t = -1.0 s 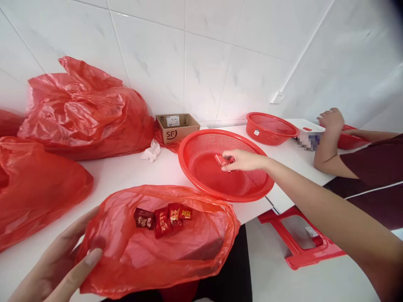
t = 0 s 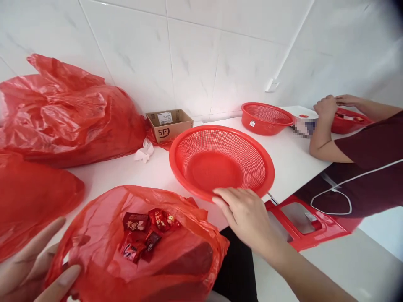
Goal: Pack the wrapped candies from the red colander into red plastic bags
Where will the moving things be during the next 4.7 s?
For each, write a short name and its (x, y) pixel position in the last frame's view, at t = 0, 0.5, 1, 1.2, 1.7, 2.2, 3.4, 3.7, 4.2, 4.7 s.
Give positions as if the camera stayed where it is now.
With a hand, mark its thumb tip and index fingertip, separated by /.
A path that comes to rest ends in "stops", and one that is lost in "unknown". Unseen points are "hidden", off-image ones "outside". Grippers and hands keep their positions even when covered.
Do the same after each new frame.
red plastic bag: hidden (143, 255) (97, 229) (69, 267) (119, 257) (151, 217) (168, 229) (156, 211) (167, 226) (151, 230)
red plastic colander: (221, 164) (238, 155) stops
right hand: (217, 195)/(214, 195) (223, 229)/(226, 227) (162, 95)/(180, 103) unknown

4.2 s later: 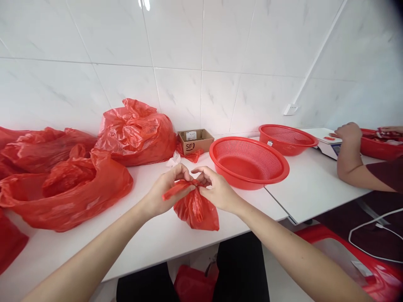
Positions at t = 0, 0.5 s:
red plastic bag: (196, 206) (186, 205)
right hand: (197, 188)/(190, 175) (199, 177)/(195, 179)

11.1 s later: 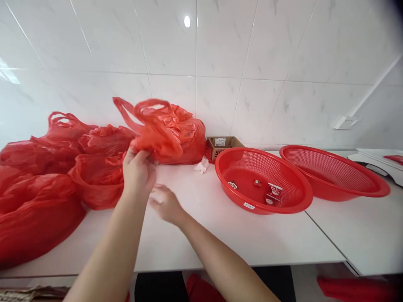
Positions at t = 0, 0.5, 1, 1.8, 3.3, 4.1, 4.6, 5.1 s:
red plastic bag: (153, 134) (215, 237) (221, 235) (222, 245) (210, 222) (220, 238) (229, 228) (234, 231)
bunch of red wrapped candies: (273, 194) (273, 194) (273, 194) (273, 194) (273, 194) (270, 188) (270, 185) hidden
left hand: (151, 151)/(143, 151) (188, 229)/(184, 231) (223, 266)/(230, 248) (210, 231)/(198, 232) (196, 244)/(194, 237) (197, 240)/(190, 216) (207, 237)/(199, 210) (211, 239)/(203, 212)
right hand: (152, 197)/(149, 190) (232, 237)/(228, 231) (251, 241)/(248, 228) (253, 260)/(236, 249) (221, 234)/(209, 211) (272, 196)/(270, 193) (273, 195)/(274, 192) unknown

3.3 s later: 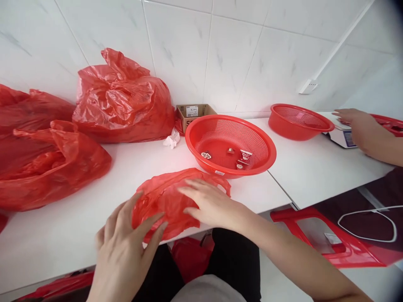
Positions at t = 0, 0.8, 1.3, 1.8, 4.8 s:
red plastic bag: (176, 200) (190, 211) (197, 201) (203, 202) (197, 198)
bunch of red wrapped candies: (244, 159) (240, 155) (240, 153) hidden (202, 194)
left hand: (160, 225)/(160, 217) (163, 220)/(156, 196) (173, 216)/(163, 189) (178, 216)/(169, 190) (169, 209)/(160, 183)
right hand: (188, 208)/(175, 188) (241, 162)/(240, 160) (242, 162)/(243, 159) unknown

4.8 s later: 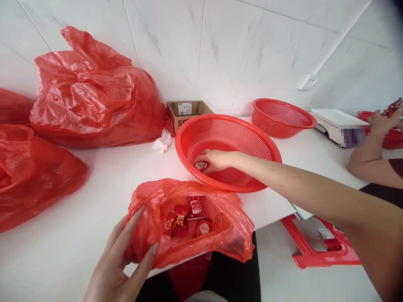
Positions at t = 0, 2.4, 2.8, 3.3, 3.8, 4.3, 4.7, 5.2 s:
red plastic bag: (190, 222) hidden hidden hidden (163, 269) (178, 195) (160, 257) (157, 238)

